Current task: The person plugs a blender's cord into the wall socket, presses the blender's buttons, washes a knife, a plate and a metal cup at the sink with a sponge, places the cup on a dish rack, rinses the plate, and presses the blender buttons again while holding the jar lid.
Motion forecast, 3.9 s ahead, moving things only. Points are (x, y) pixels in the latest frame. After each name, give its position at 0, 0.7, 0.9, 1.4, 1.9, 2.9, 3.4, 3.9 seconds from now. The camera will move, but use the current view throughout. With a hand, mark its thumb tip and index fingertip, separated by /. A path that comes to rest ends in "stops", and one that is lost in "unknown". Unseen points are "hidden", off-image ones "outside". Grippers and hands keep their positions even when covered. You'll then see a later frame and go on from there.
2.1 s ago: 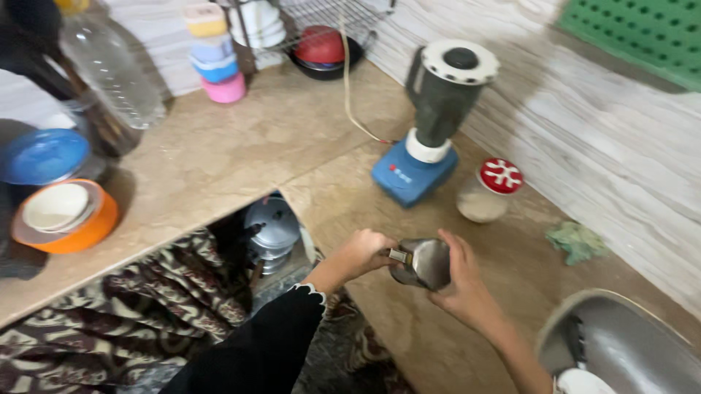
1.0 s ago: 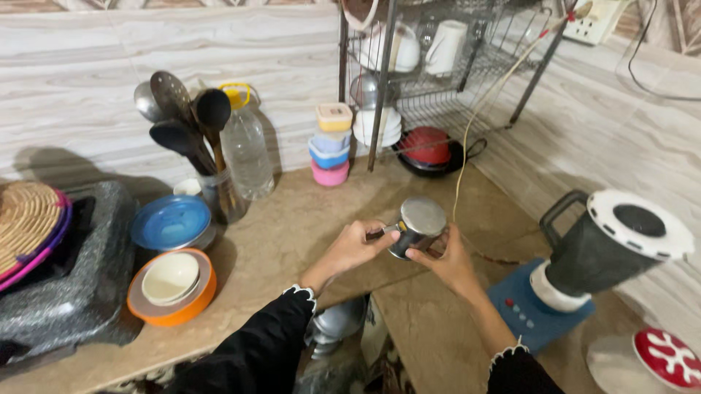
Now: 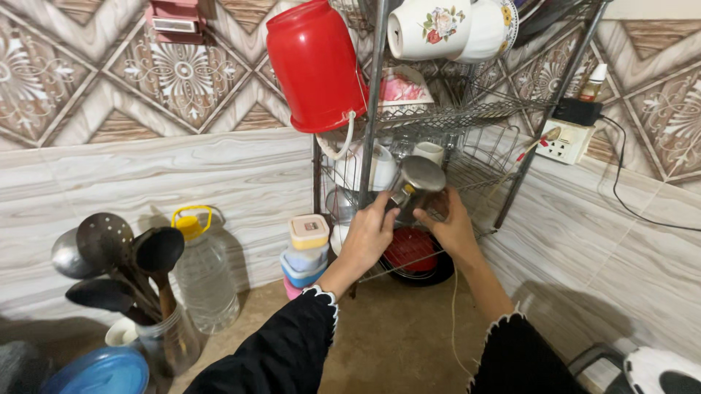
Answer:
steel cup with handle: (416, 186) (389, 170) (389, 167) (392, 173) (396, 167) (430, 158) (441, 158) (451, 162)
white ceramic mug: (428, 154) (428, 154) (428, 154) (425, 166) (428, 159) (472, 151) (476, 144) (477, 152)
left hand: (395, 211)/(392, 191) (402, 211)/(380, 166) (403, 210)/(379, 166) (381, 204)/(371, 171) (392, 193)/(382, 176) (426, 185)/(415, 173) (427, 184)/(426, 168) (401, 186)/(395, 172)
right hand: (415, 212)/(438, 181) (398, 187)/(409, 162) (397, 188)/(408, 163) (426, 178)/(438, 160) (419, 174)/(444, 154) (456, 165)/(492, 153) (471, 162)/(492, 142) (412, 160)/(418, 142)

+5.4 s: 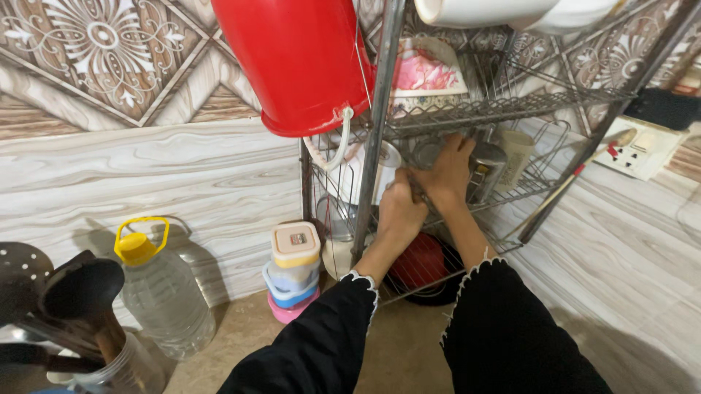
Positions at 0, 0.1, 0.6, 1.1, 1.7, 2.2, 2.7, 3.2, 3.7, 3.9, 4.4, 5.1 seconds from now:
clear drinking glass: (428, 155) (434, 160) (465, 191) (471, 273) outside outside outside outside outside outside outside outside
left hand: (414, 195)/(410, 172) (416, 191)/(410, 178) (433, 199)/(429, 205) (470, 274)/(434, 249) outside outside outside outside outside outside outside outside
right hand: (407, 168)/(451, 136) (407, 172)/(457, 140) (447, 193)/(497, 188) (467, 304)/(491, 270) outside outside outside outside outside outside outside outside

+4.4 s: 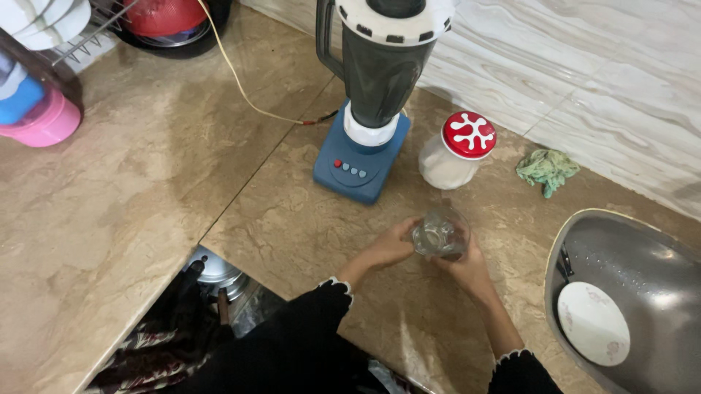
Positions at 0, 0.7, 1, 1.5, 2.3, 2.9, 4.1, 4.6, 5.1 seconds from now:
clear drinking glass: (439, 235) (456, 229) (446, 222) stops
white floral plate: (593, 323) (593, 323) (593, 323) (593, 323) (593, 323) (576, 314) (591, 300) (608, 309) (630, 310)
left hand: (423, 245)/(425, 216) (443, 266)/(449, 221) (504, 301)/(517, 265) (601, 290)/(611, 273) (585, 288)/(589, 276) (555, 299)/(536, 282) (558, 289)/(550, 281) (572, 297)/(567, 296) (586, 294)/(581, 293)
right hand: (431, 259)/(452, 220) (505, 283)/(510, 245) (557, 308)/(553, 280) (694, 276)/(691, 267) outside (602, 310)/(593, 305) (628, 312)/(618, 306) (652, 319)/(642, 315) (685, 319)/(669, 316)

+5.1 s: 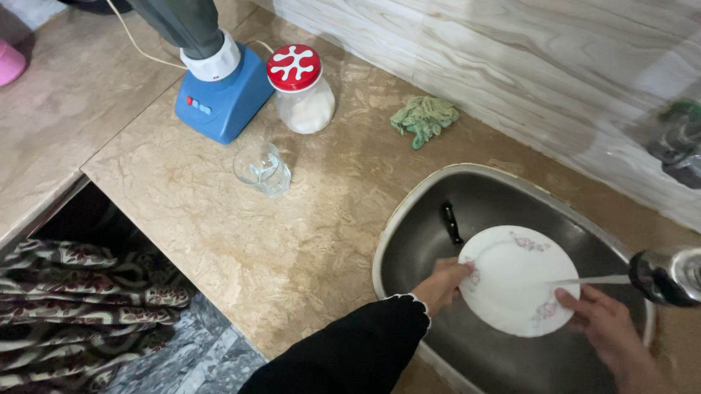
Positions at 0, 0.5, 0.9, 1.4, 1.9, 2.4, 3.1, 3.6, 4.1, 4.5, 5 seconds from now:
white floral plate: (518, 280) (525, 279) (534, 261) (521, 267) (544, 262) (522, 260) (531, 244) (516, 249) (503, 254) (511, 244) (514, 248)
left hand: (475, 260)/(477, 260) (477, 249)/(482, 258) (477, 241)/(487, 245) (458, 252)/(470, 249) (483, 245)/(493, 244) (468, 232)/(476, 244) (477, 231)/(490, 224) (456, 239)/(467, 233) (553, 263)/(553, 228) (548, 315)/(571, 286) (566, 251)/(525, 207)
right hand: (561, 293)/(557, 290) (566, 292)/(566, 283) (579, 268)/(574, 259) (568, 274)/(569, 258) (510, 270)/(511, 232) (551, 242)/(545, 228) (519, 276)/(505, 241) (565, 232)/(551, 222) (561, 242)/(546, 233) (567, 243)/(563, 243) (570, 253)/(563, 248)

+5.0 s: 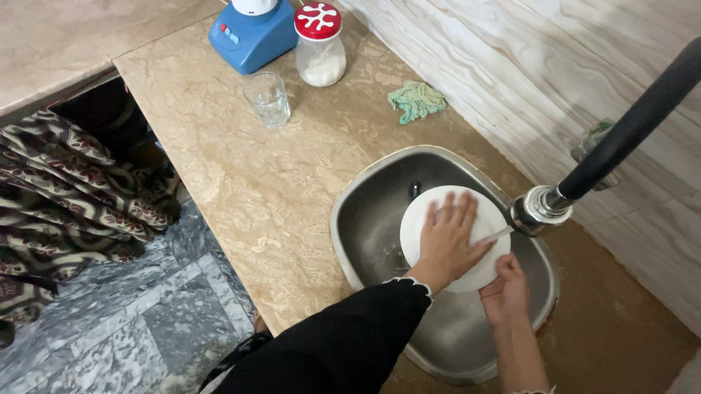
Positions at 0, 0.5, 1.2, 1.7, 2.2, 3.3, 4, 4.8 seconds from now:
white floral plate: (456, 238) (454, 261) (455, 229) (465, 247) (461, 241) (381, 208) (373, 200) (399, 210)
black-handled knife: (415, 190) (415, 190) (415, 190) (415, 190) (415, 190) (408, 197) (412, 205) (424, 196)
left hand: (492, 239)/(470, 195) (432, 250)/(420, 228) (458, 220)/(440, 223) (414, 211)/(442, 224) (421, 210)/(433, 226) (371, 202)/(376, 195) (358, 192)/(362, 189) (390, 201)/(396, 198)
right hand: (502, 255)/(497, 249) (498, 270)/(489, 265) (479, 242)/(475, 237) (434, 231)/(445, 198) (507, 243)/(501, 239) (419, 243)/(422, 220) (433, 244)/(438, 245) (465, 244)/(471, 244)

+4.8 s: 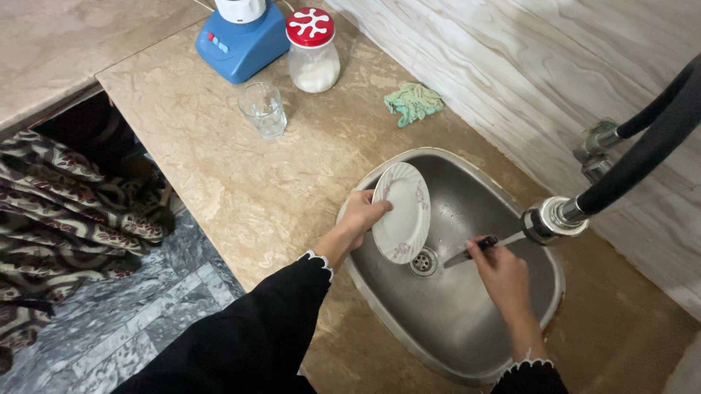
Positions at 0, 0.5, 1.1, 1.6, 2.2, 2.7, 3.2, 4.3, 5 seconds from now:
white floral plate: (401, 213) (403, 218) (456, 234) (449, 220) (435, 202) (369, 178) (289, 140) (358, 108) (374, 64)
black-handled knife: (470, 252) (482, 250) (595, 207) (593, 219) (492, 241) (423, 182) (368, 76) outside outside
left hand: (392, 205)/(397, 201) (393, 211)/(397, 207) (432, 222)/(427, 228) (437, 227)/(442, 213) (413, 215)/(423, 202) (357, 174)/(355, 170) (258, 130)/(267, 131) (314, 76)/(334, 98) (327, 24)/(345, 52)
right hand: (470, 245)/(475, 244) (479, 232)/(482, 231) (579, 168)/(622, 155) (610, 159)/(596, 175) (506, 201)/(506, 205) (461, 174)/(469, 174) (458, 101)/(481, 99) outside outside

